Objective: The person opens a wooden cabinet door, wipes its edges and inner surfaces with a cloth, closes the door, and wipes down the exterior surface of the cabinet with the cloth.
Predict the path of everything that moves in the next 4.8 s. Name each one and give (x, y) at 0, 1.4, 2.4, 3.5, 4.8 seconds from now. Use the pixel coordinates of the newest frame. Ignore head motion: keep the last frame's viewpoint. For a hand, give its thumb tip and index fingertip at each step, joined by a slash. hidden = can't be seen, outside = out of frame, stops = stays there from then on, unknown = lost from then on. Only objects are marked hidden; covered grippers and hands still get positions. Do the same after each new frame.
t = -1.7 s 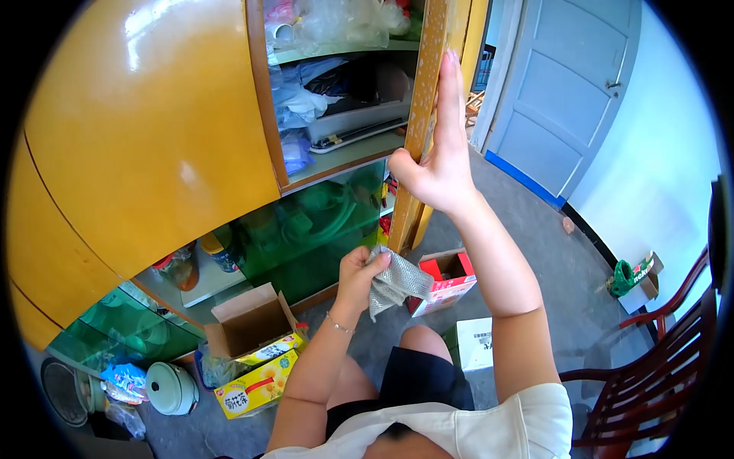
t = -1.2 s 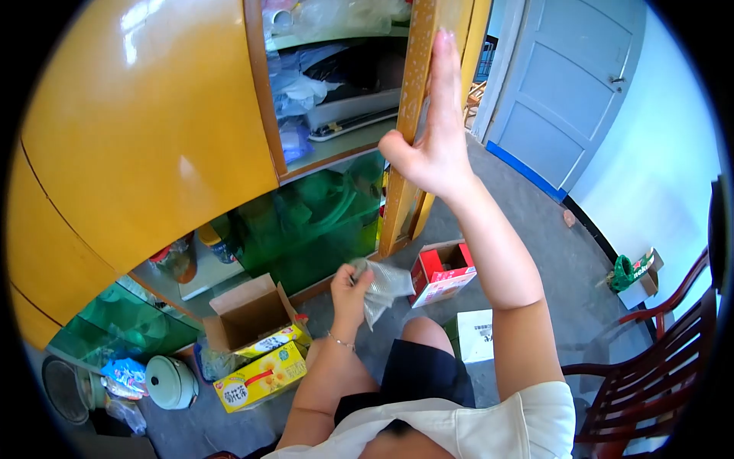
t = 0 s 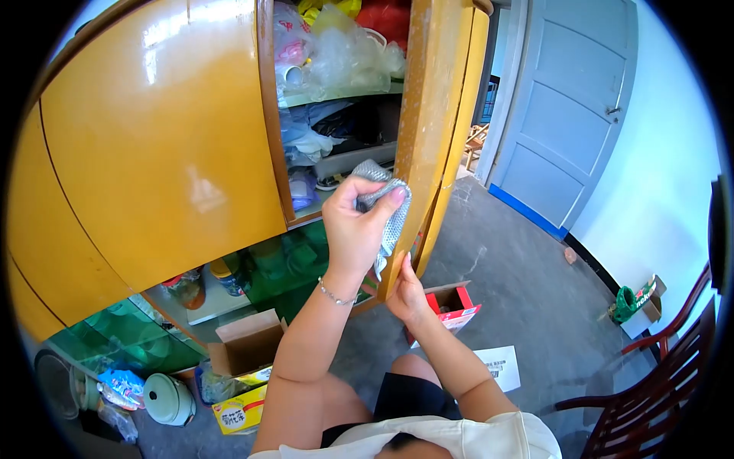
gray mesh cleaning cloth: (385, 207) (312, 239) (304, 143) (298, 139) (290, 116)
yellow wooden cabinet door: (427, 120) (365, 83) stops
left hand: (396, 195)/(382, 196) (315, 229)/(305, 221) (306, 173)/(299, 158) (302, 160)/(295, 144) (299, 131)/(285, 116)
right hand: (408, 256)/(381, 250) (331, 239)/(317, 246) (311, 156)/(306, 137) (302, 147)/(295, 133) (299, 127)/(289, 110)

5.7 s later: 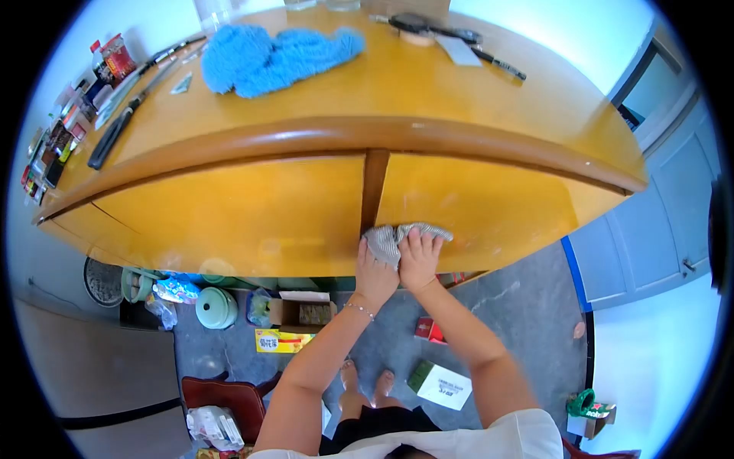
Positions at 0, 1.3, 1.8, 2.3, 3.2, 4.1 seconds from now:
gray mesh cleaning cloth: (397, 239) (378, 273) (401, 261) (419, 260) (449, 255) (461, 248)
left hand: (395, 255)/(396, 237) (377, 284)/(377, 272) (397, 275)/(395, 259) (413, 275)/(419, 262) (436, 274)/(440, 260) (453, 267)/(456, 251)
right hand: (396, 248)/(397, 235) (377, 282)/(380, 273) (395, 270)/(402, 259) (409, 273)/(419, 258) (443, 266)/(453, 252) (458, 259)/(465, 243)

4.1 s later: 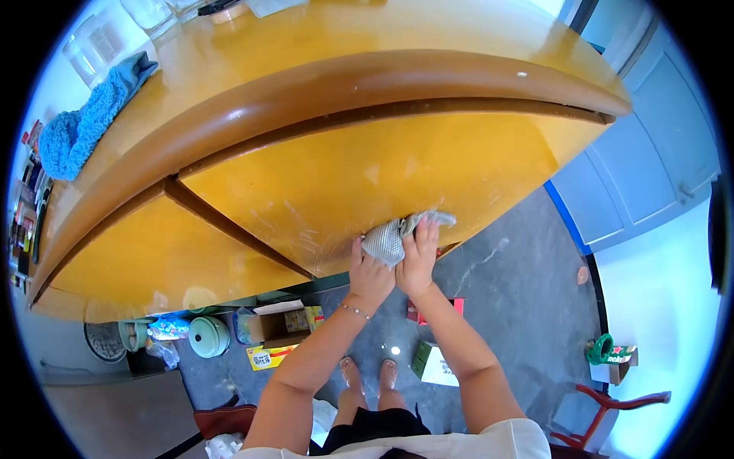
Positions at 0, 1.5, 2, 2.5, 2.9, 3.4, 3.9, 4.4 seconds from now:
gray mesh cleaning cloth: (399, 234) (396, 243) (377, 249) (401, 220) (407, 224) (432, 188) (390, 172) (373, 184)
left hand: (395, 258)/(394, 238) (400, 264)/(396, 243) (381, 269)/(376, 249) (400, 248)/(399, 224) (406, 254)/(406, 229) (420, 231)/(421, 207) (395, 215)/(389, 181) (380, 227)/(374, 191)
right hand: (398, 247)/(400, 228) (397, 260)/(398, 242) (380, 264)/(382, 248) (406, 238)/(410, 211) (411, 247)/(414, 221) (433, 215)/(442, 181) (393, 205)/(397, 173) (380, 213)/(380, 183)

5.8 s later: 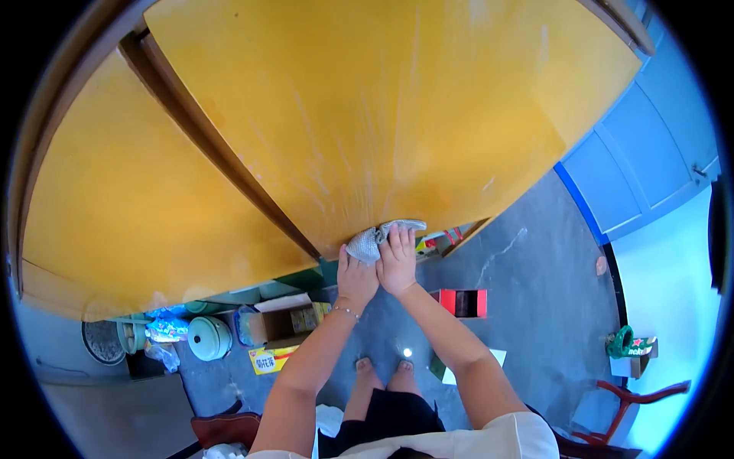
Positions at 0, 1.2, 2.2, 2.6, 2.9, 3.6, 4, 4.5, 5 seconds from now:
gray mesh cleaning cloth: (376, 239) (376, 245) (479, 188) (492, 189) (432, 232) (434, 236) (443, 236) (480, 221) (492, 213)
left hand: (380, 259)/(376, 240) (381, 266)/(377, 248) (459, 218)/(457, 205) (472, 215)/(471, 203) (408, 253)/(413, 238) (414, 259)/(420, 241) (426, 255)/(431, 240) (467, 242)/(470, 228) (479, 234)/(482, 221)
right hand: (378, 252)/(379, 237) (379, 260)/(378, 245) (473, 195)/(470, 176) (496, 190)/(484, 174) (444, 233)/(435, 221) (433, 236)/(442, 223) (451, 234)/(458, 222) (473, 225)/(487, 213) (484, 218)/(497, 207)

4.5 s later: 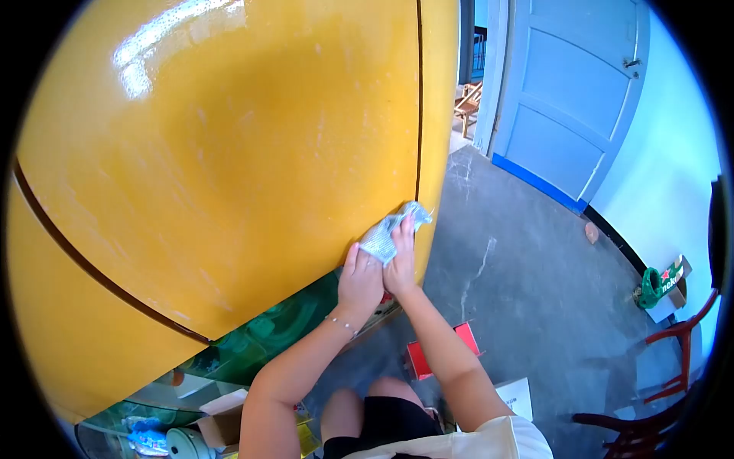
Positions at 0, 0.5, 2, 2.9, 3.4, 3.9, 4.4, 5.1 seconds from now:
gray mesh cleaning cloth: (391, 232) (403, 214) (404, 183) (404, 212) (395, 185) (402, 149) (411, 163) (403, 69)
left hand: (384, 266)/(380, 246) (396, 249)/(393, 230) (412, 219)/(407, 197) (414, 240)/(406, 220) (405, 219)/(399, 199) (410, 187)/(399, 164) (419, 197)/(410, 177) (412, 117)/(400, 101)
right hand: (384, 242)/(396, 217) (397, 226)/(405, 202) (416, 192)/(415, 174) (414, 217)/(411, 203) (407, 191)/(404, 175) (414, 156)/(411, 135) (416, 169)/(416, 149) (415, 83)/(412, 51)

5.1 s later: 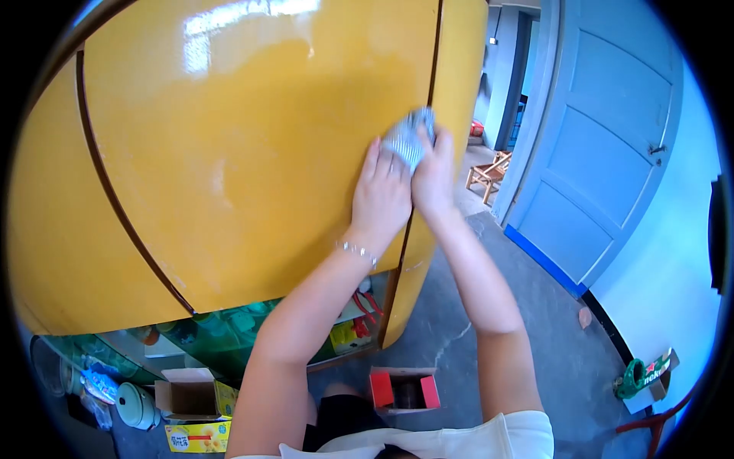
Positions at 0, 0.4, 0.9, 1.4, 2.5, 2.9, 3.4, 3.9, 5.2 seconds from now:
gray mesh cleaning cloth: (408, 137) (381, 201) (356, 49) (372, 144) (383, 159) (327, 244) (301, 198) (287, 132) (300, 288)
left hand: (406, 179)/(401, 163) (381, 238)/(382, 216) (358, 102)/(356, 83) (368, 201)/(370, 180) (379, 201)/(378, 183) (332, 274)/(333, 250) (305, 235)/(305, 211) (290, 182)/(292, 159) (304, 311)/(306, 294)
right hand: (417, 150)/(419, 122) (389, 211)/(389, 191) (370, 69)/(364, 40) (379, 153)/(379, 131) (396, 165)/(392, 142) (340, 242)/(333, 232) (315, 196)/(306, 182) (306, 135)/(296, 115) (307, 282)/(311, 279)

